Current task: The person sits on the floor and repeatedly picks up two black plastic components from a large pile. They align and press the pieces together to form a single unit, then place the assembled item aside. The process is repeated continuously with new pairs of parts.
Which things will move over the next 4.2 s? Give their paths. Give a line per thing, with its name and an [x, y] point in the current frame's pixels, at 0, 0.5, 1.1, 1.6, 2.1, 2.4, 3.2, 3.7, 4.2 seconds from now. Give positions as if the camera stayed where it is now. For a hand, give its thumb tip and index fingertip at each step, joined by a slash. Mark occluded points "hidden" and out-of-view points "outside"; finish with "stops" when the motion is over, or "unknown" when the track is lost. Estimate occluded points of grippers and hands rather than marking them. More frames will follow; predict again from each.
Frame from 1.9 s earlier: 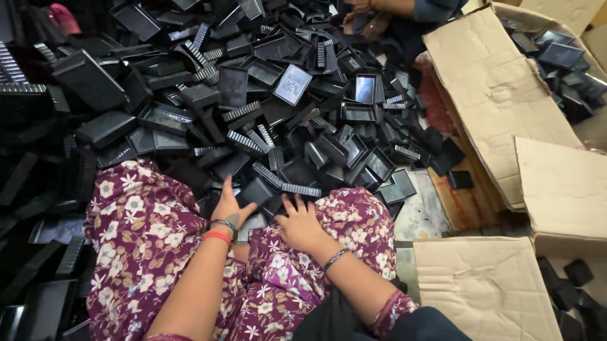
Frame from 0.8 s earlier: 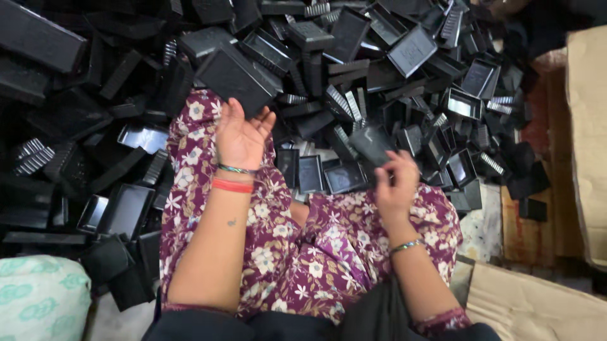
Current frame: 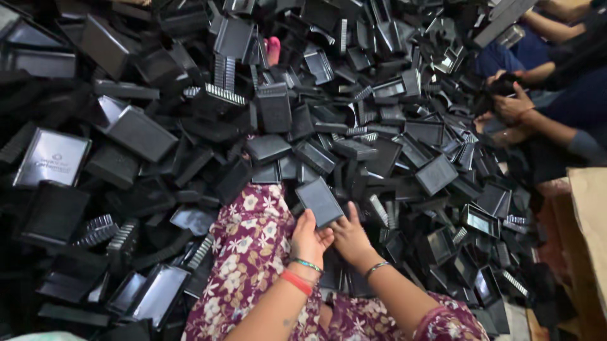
black plastic lid: [320, 202] [302, 211] [309, 208] [307, 205] [382, 288] [386, 275] hidden hidden hidden
black plastic tray: hidden hidden hidden hidden [459, 257] [474, 266] [458, 254] [413, 289] [407, 256]
black plastic tray: hidden hidden hidden hidden hidden hidden [307, 215] [385, 329] [368, 290]
left hand: [308, 212]/[316, 209] [273, 215]/[293, 215] [275, 211]/[301, 210] [277, 209]/[302, 208] [376, 262]/[365, 267] [371, 243]/[368, 236] [365, 232]/[356, 228] outside/[426, 328] [431, 190]/[436, 181]
right hand: [331, 235]/[325, 222] [415, 197]/[417, 193] [332, 235]/[330, 213] [353, 221]/[362, 190] [474, 256]/[478, 250] [496, 271]/[517, 270] [499, 263]/[502, 263] [448, 296]/[443, 286] [439, 270]/[437, 258]

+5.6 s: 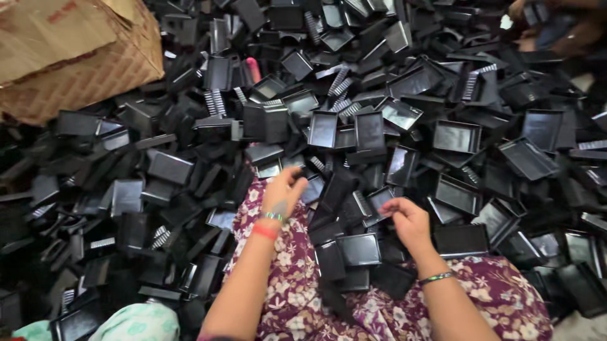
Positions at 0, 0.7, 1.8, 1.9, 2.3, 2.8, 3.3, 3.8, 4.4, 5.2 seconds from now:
black plastic tray: hidden hidden [329, 64] [328, 61] [338, 83] hidden hidden hidden hidden hidden
left hand: [304, 185]/[295, 174] [306, 144]/[302, 142] [329, 83]/[331, 65] [327, 88]/[328, 64] [340, 99]/[329, 66] [321, 74]/[318, 69] [326, 47]/[321, 59] [337, 53]/[333, 49] [294, 61]/[287, 43] [293, 49]/[294, 47]
right hand: [396, 214]/[386, 207] [398, 192]/[391, 183] [391, 204]/[386, 195] [391, 203]/[386, 194] [388, 197]/[382, 189] [385, 199]/[379, 191] [383, 216]/[377, 204] [387, 205]/[380, 194] [389, 202]/[384, 194] [397, 204]/[389, 196]

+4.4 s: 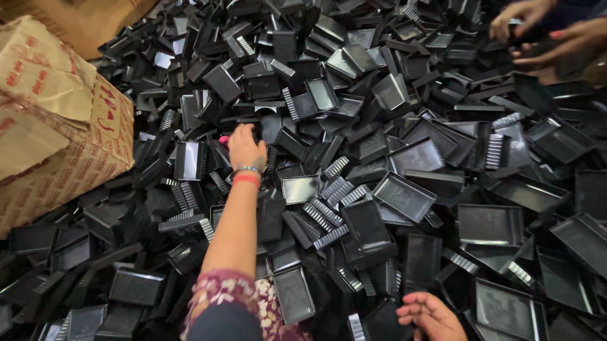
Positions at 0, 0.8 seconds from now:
left hand: [264, 139]/[252, 120] [263, 122]/[265, 119]

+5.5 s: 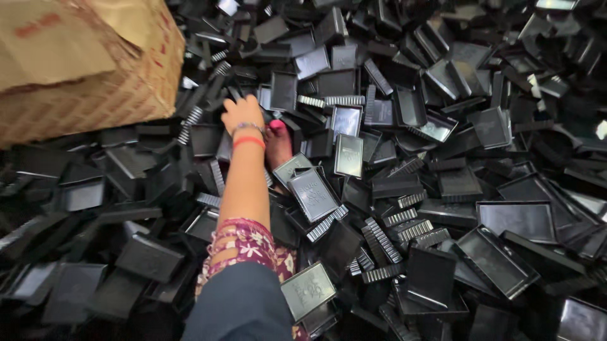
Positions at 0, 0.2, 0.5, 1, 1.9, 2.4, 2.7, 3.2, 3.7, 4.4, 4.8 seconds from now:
black plastic tray: [237, 97] [273, 106] outside hidden hidden hidden hidden hidden hidden hidden hidden
left hand: [253, 101]/[251, 99] [252, 110]/[252, 93] outside outside outside outside outside outside outside outside outside

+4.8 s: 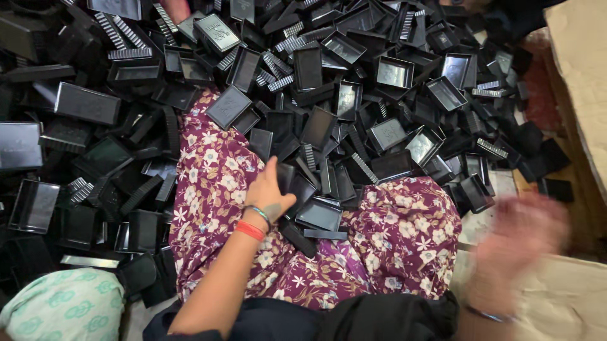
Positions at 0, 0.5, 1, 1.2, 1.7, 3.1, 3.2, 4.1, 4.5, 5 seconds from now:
black plastic lid: [296, 188] [286, 203] [317, 210] [307, 205] [314, 210] hidden hidden hidden hidden hidden
black ribbed plastic tray: hidden [354, 175] [342, 210] [323, 214] [327, 215] hidden hidden hidden hidden hidden
black plastic lid: hidden hidden hidden hidden hidden [298, 192] [300, 192] [307, 182] [296, 179] [298, 184]
black ribbed plastic tray: hidden hidden hidden hidden hidden [319, 215] [319, 215] [316, 186] [307, 181] [301, 181]
left hand: [290, 196]/[271, 158] [283, 205]/[277, 175] [320, 224]/[312, 181] [313, 215]/[301, 177] [315, 216]/[302, 178] [293, 194]/[278, 172] [293, 200]/[281, 176] [292, 192]/[300, 177] [304, 198]/[287, 157] [283, 174]/[282, 166]
right hand: [495, 209]/[496, 203] [353, 168]/[360, 158] [341, 213]/[343, 189] [328, 228]/[329, 197] [336, 219]/[330, 197] outside/[598, 208] [595, 236]/[585, 205] [316, 202]/[319, 177] [314, 198]/[311, 180] [310, 198]/[313, 177]

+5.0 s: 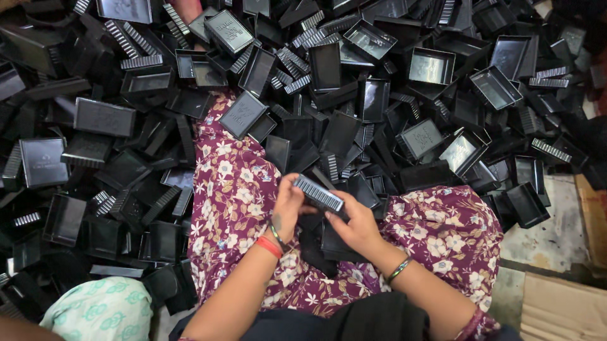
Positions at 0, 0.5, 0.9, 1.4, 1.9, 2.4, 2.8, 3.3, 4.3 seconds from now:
black ribbed plastic tray: hidden [331, 168] [331, 166] [367, 161] [363, 144] [358, 142] [358, 142] [358, 142] hidden
black plastic lid: hidden [317, 205] [308, 209] [311, 195] [309, 183] [317, 201] [315, 191] [316, 195] hidden
black ribbed plastic tray: hidden hidden hidden [331, 184] [331, 184] [325, 191] [324, 186] [320, 190] hidden
left hand: [300, 187]/[300, 175] [321, 219]/[312, 186] [293, 200]/[306, 184] [317, 210]/[303, 180] [310, 197]/[294, 169] [312, 189]/[319, 180] [310, 182]/[299, 167] [302, 176]/[298, 174] [273, 168]/[275, 150]
right hand: [328, 214]/[332, 191] outside [329, 175]/[337, 161] [373, 167]/[412, 138] [351, 170]/[350, 151] [331, 189]/[324, 178] [328, 196]/[322, 172] [334, 197]/[332, 197] [360, 159]/[361, 142]

